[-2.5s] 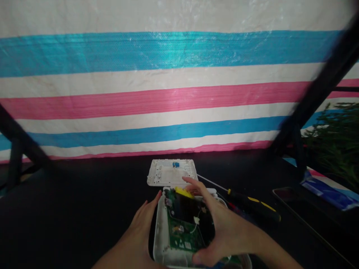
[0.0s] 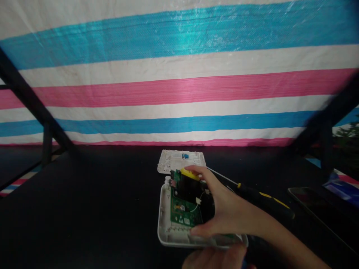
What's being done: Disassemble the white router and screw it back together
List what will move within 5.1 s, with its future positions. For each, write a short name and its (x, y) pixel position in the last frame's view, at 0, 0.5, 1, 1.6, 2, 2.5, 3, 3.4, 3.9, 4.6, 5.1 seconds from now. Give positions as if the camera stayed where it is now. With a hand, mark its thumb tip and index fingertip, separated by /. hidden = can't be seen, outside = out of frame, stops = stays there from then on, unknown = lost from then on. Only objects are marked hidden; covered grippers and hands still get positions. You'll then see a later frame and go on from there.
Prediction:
green circuit board: (196, 200) (188, 210) (189, 211) (190, 215) (195, 217) (196, 219) (198, 220) stops
right hand: (193, 232)/(186, 170) (186, 242)/(170, 184) (187, 243)/(169, 189) (188, 241)/(170, 193) (191, 242)/(174, 194) (184, 220)/(175, 194) (194, 198)/(188, 177) (195, 203)/(190, 188) (241, 208)/(235, 198) (267, 226)/(266, 213) (195, 199)/(189, 187)

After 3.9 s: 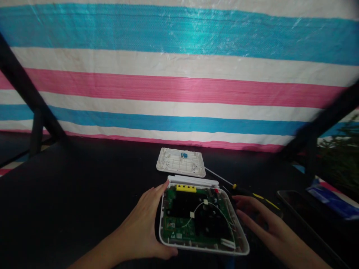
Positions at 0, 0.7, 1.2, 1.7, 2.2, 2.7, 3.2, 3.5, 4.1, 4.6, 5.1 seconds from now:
green circuit board: (199, 217) (199, 217) (199, 217) (197, 219) (198, 218) (198, 208) (199, 212) (200, 213) (199, 215) (200, 219) (199, 219)
left hand: (171, 256)/(169, 181) (173, 251)/(174, 186) (174, 253)/(170, 186) (169, 255)/(171, 189) (174, 250)/(178, 183) (168, 254)/(159, 178) (168, 253)/(160, 177) (168, 253)/(162, 180) (166, 247)/(163, 179) (165, 246)/(166, 181) (167, 249)/(167, 181)
right hand: (238, 208)/(231, 197) (262, 224)/(259, 212) (196, 197)/(189, 185) (186, 191)/(183, 189) (190, 192)/(183, 189) (192, 186)/(185, 179) (189, 186)/(182, 182) (190, 186)/(182, 183) (190, 187)/(182, 183) (189, 191)/(182, 188) (188, 191)/(183, 189)

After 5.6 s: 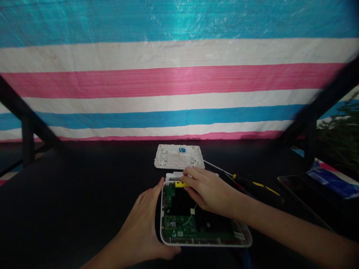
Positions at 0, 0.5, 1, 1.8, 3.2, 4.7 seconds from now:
green circuit board: (200, 213) (200, 212) (199, 206) (201, 210) stops
left hand: (171, 246)/(165, 179) (170, 245)/(165, 180) (172, 250)/(165, 179) (171, 251)/(166, 181) (169, 241)/(165, 183) (174, 197)/(174, 176)
right hand: (185, 187)/(181, 185) (186, 187)/(183, 185) (187, 182)/(183, 180) (185, 184)/(183, 185) (187, 186)/(185, 185) (228, 189)/(219, 185)

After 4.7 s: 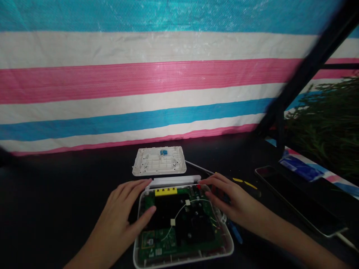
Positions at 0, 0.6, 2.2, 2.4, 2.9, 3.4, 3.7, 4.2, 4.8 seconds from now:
green circuit board: (181, 223) (184, 221) (185, 263) stops
white vented router cover: (159, 161) (159, 161) (159, 161) (159, 161) (159, 161) (160, 158) (160, 156) (140, 193) (159, 206)
blue fiber cable connector: (236, 233) hidden (249, 219) (236, 185) (210, 178) (203, 181) (202, 182) (193, 192) (195, 197)
left hand: (152, 210)/(151, 185) (163, 194)/(166, 192) (160, 196)/(164, 190) (160, 198)/(164, 192) (125, 172)/(122, 162) unknown
right hand: (208, 192)/(199, 188) (206, 191)/(198, 191) (239, 218)/(230, 205) (225, 190)/(218, 183) (202, 180)/(204, 177) (200, 185)/(198, 176) (202, 187)/(197, 178) (197, 194)/(192, 183) (195, 199)/(192, 189)

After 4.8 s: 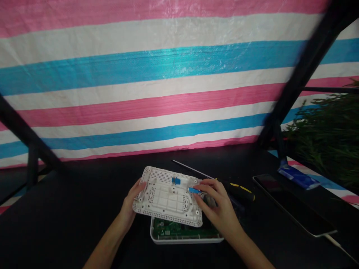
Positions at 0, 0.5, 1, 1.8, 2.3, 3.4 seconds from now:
white vented router cover: (169, 196) (175, 198) (176, 199) (176, 198) (177, 202) (179, 201)
blue fiber cable connector: (195, 191) (189, 189) stops
left hand: (149, 181)/(152, 176) (151, 186)/(149, 178) (153, 187)/(148, 176) (157, 188)/(153, 178) stops
right hand: (196, 194)/(194, 187) (194, 193)/(190, 186) (196, 193)/(191, 185) (191, 189)/(186, 185) (192, 192)/(187, 188) (191, 192)/(187, 188)

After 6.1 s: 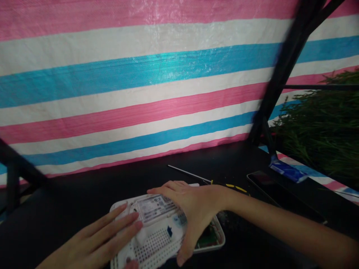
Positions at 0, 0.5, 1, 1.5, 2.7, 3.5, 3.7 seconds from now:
white vented router cover: (154, 228) (183, 217) (184, 221) (186, 220) (184, 223) stops
left hand: (123, 242)/(138, 233) (137, 229)/(145, 208) (167, 265)/(149, 196) outside/(150, 198) outside/(165, 196) stops
right hand: (187, 265)/(150, 185) (196, 260)/(182, 193) (193, 265)/(182, 197) (195, 264)/(180, 196) (211, 267)/(184, 196) (212, 264)/(186, 193) (220, 261)/(187, 191)

